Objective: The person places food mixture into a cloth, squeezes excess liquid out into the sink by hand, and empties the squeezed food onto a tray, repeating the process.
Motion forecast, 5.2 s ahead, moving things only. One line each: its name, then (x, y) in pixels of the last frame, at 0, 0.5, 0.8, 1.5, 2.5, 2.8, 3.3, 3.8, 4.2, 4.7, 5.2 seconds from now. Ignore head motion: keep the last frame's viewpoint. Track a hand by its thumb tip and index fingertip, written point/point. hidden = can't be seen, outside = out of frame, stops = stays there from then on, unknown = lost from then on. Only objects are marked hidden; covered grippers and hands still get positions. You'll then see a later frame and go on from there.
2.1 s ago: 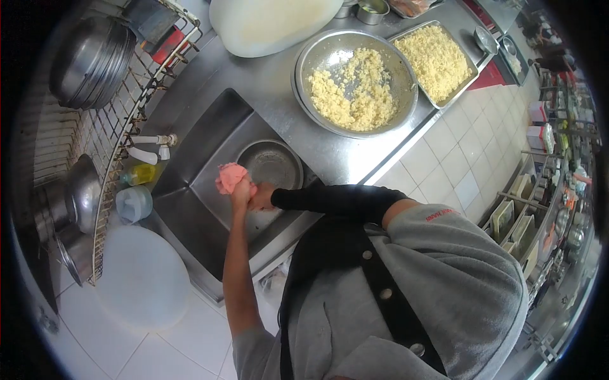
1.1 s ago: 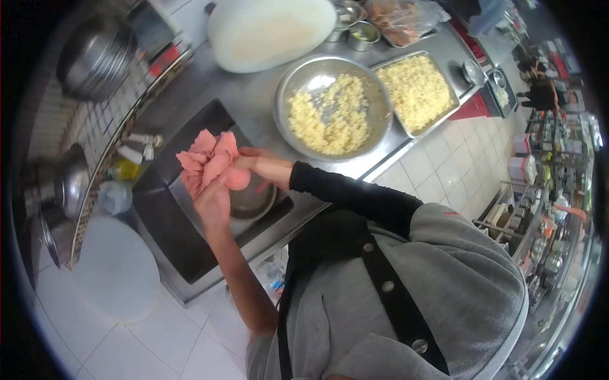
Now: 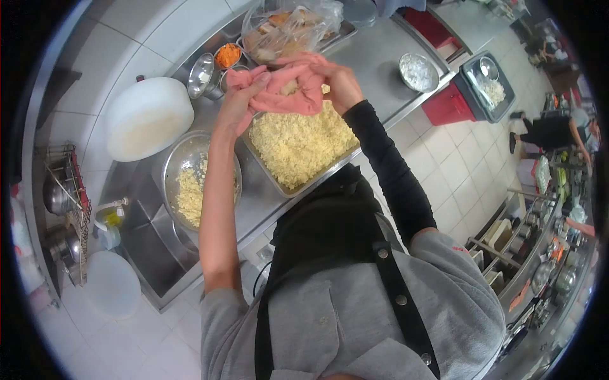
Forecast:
pink cloth: (284, 93) (287, 96) (286, 89) (305, 100) (304, 95) (304, 90) (301, 102) (257, 95) (267, 142) (211, 176) (185, 176)
pressed lump of minced food: (288, 87) (289, 99) (294, 92) hidden (316, 120) (316, 120) (316, 120) (316, 120) (316, 120) (316, 120) hidden
left hand: (266, 75)/(264, 70) (267, 85)/(266, 87) (271, 74)/(272, 71) (299, 106)/(291, 103) (277, 115)/(275, 107) (272, 101)/(267, 93) (261, 102)/(259, 95) (218, 74)/(226, 61) (211, 124)/(210, 116) (189, 176)/(185, 170) (187, 184)/(182, 179)
right hand: (315, 67)/(308, 66) (313, 70)/(308, 66) (300, 79)/(298, 73) (316, 97)/(326, 93) (324, 71)/(316, 64) (328, 64)/(319, 55) (335, 75)/(328, 70) (281, 74)/(249, 64) (221, 167)/(222, 160) (278, 89)/(267, 73) (303, 128)/(298, 113)

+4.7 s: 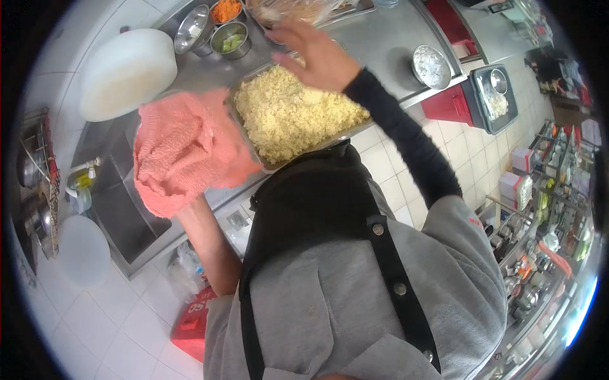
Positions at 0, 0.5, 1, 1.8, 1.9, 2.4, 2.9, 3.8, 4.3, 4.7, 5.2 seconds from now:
pink cloth: (186, 147) (156, 147) (129, 171) (99, 219) (96, 231) (125, 236) (129, 235) (131, 228) stops
left hand: (160, 147)/(157, 139) (157, 157)/(152, 150) (137, 177)/(131, 169) (141, 201)/(135, 198) (137, 209)/(131, 206) (126, 223)/(122, 220) (136, 223)/(127, 216) (137, 215)/(130, 206) stops
right hand: (278, 56)/(269, 34) (296, 101)/(294, 83) (296, 97)/(292, 71) (332, 101)/(330, 97) (330, 113)/(327, 107) (257, 118)/(246, 107) (179, 132)/(191, 120) (148, 161)/(150, 143) (159, 151)/(163, 135) (180, 132)/(199, 109) (148, 173)/(150, 162)

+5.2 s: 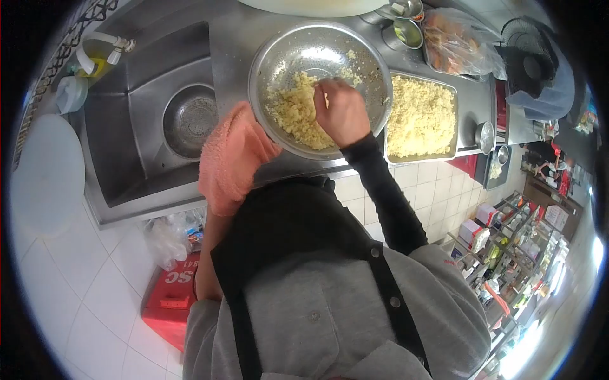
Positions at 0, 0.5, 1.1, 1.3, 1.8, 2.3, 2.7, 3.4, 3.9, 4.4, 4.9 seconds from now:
pink cloth: (234, 157) (246, 165) (242, 177) (245, 184) (216, 211) (184, 271) (161, 275) (147, 261) (155, 254) (157, 348) outside
steel colander with minced food: (320, 89) (320, 89) (332, 90) (341, 85) (246, 87) (131, 175) (124, 182) (126, 171) (130, 159) (132, 221) (144, 260)
large steel mixing bowl: hidden hidden (250, 99) (250, 99) (250, 99) (307, 85) (244, 76) (153, 101) (189, 115) (215, 338) hidden
left hand: (275, 149)/(259, 126) (285, 148)/(271, 130) (275, 165)/(260, 148) (285, 179)/(269, 163) (248, 196)/(236, 191) (182, 246)/(177, 250) (160, 250)/(151, 261) (140, 239)/(144, 246) (154, 237)/(155, 242) (172, 343)/(162, 345) outside
right hand: (314, 96)/(318, 86) (346, 120)/(336, 109) (392, 119)/(398, 119) (393, 135)/(395, 126) (365, 129)/(361, 127) (360, 109)/(364, 106) (298, 74)/(311, 81) (161, 114)/(153, 109) (240, 111)/(245, 113) (227, 352)/(229, 319) outside

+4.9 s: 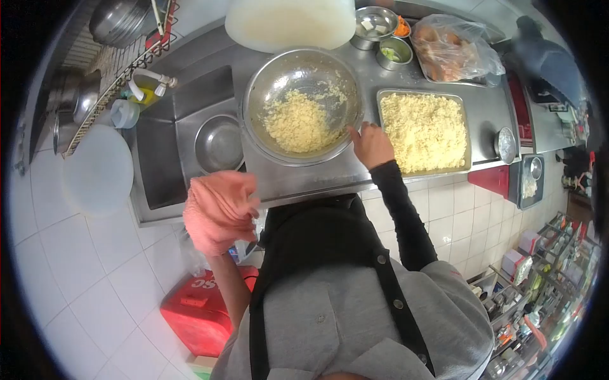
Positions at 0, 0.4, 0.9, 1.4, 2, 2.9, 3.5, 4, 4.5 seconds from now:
pink cloth: (221, 209) (217, 172) (227, 153) (221, 112) (277, 108) (262, 77) (278, 83) (285, 93) (283, 79)
steel colander with minced food: (303, 104) (315, 110) stops
loose portion of minced food: hidden hidden hidden (311, 106) (288, 94) (262, 70) (283, 76) (293, 87) (286, 74)
left hand: (230, 197)/(223, 201) (227, 160)/(220, 161) (239, 143)/(231, 139) (242, 99)/(231, 89) (303, 106)/(290, 84) (250, 68)/(264, 60) (297, 80)/(289, 70) (312, 95)/(305, 76) (284, 66)/(294, 64)
right hand: (349, 133)/(364, 136) (282, 143)/(298, 111) (270, 130)/(271, 110) (300, 102)/(304, 95) (283, 87)/(285, 80) (285, 113)/(288, 97) (317, 93)/(318, 93) (297, 90)/(296, 82) (336, 91)/(330, 86)

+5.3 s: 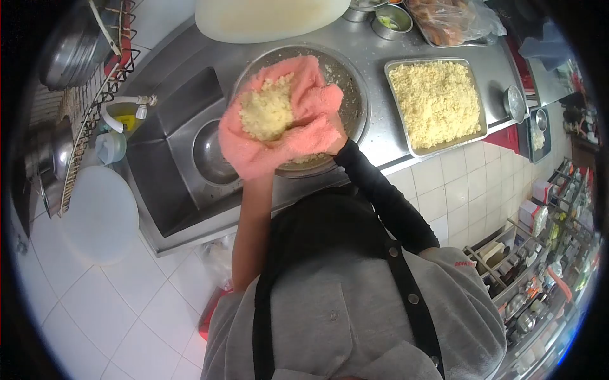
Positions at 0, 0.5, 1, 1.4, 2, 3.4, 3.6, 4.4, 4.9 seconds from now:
pink cloth: (276, 119) (282, 126) (279, 125) (293, 122) (288, 98) (169, 170) (148, 173) (147, 159) (162, 153)
left hand: (288, 127)/(257, 91) (283, 135)/(286, 110) (278, 122)/(278, 104) (277, 128)/(280, 107) (290, 146)/(272, 107) (171, 168)/(162, 153) (149, 169)/(143, 157) (148, 150)/(146, 153) (165, 145)/(162, 144)
right hand: (300, 127)/(293, 99) (298, 108)/(312, 67) (301, 110)/(299, 95) (297, 130)/(290, 100) (294, 112)/(289, 95) (190, 211)/(177, 155) (175, 185)/(169, 161) (157, 190)/(161, 170) (175, 175)/(181, 159)

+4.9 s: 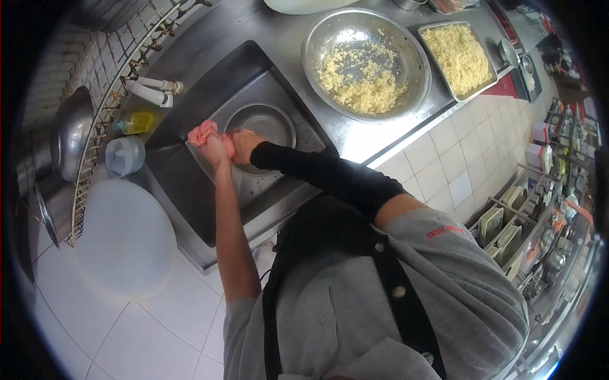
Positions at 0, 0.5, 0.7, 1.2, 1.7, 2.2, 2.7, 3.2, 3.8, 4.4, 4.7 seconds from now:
pink cloth: (209, 138) (208, 142) (205, 140) (204, 134) (209, 137) (207, 139) (204, 134) (216, 133) (224, 127) (224, 130) (221, 133)
left hand: (212, 127)/(208, 127) (203, 131)/(206, 128) (196, 131)/(195, 123) (216, 125)/(210, 125) (218, 125)/(209, 131) (211, 127)/(199, 130) (201, 128)/(198, 127) (226, 125)/(223, 124) (230, 128)/(233, 126) (231, 127)/(233, 129) (227, 134)/(229, 130)
right hand: (233, 158)/(236, 141) (234, 165)/(234, 144) (220, 157)/(224, 161) (227, 172)/(230, 157) (229, 167)/(236, 149) (231, 162)/(236, 142) (215, 170)/(216, 169) (227, 171)/(232, 165) (231, 164)/(240, 158) (231, 164)/(244, 152) (233, 163)/(244, 148)

